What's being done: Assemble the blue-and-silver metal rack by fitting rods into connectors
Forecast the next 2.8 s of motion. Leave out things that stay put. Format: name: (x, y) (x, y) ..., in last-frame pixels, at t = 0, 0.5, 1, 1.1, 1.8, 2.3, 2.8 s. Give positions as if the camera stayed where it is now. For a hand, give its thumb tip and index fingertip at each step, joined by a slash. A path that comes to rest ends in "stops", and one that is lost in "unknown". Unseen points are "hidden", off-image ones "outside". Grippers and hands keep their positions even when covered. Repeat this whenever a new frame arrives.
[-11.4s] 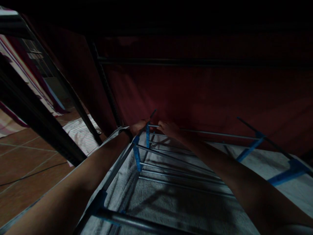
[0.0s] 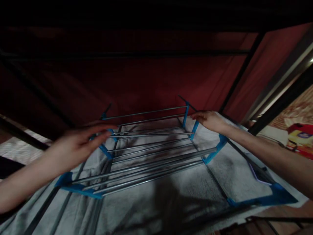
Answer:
blue-and-silver metal rack: (156, 153) (152, 152) (149, 153) (149, 153) (151, 160) (151, 152) (150, 152)
silver metal rod: (152, 135) (147, 136) (141, 135) (141, 135) (142, 135) (142, 132) (142, 131)
right hand: (196, 117)/(190, 119) (198, 116)/(196, 116) (198, 116)/(196, 118) (199, 116)/(196, 118) (198, 116)/(198, 119) (198, 115)/(195, 118) (197, 115)/(195, 118)

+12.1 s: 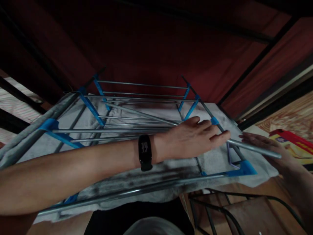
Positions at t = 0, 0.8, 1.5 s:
silver metal rod: (181, 126) (115, 157) (137, 162)
left hand: (209, 138)/(226, 135) (202, 172)/(211, 166) (177, 166)/(180, 161)
right hand: (252, 140)/(247, 138) (245, 179)/(238, 173) (229, 178)/(227, 176)

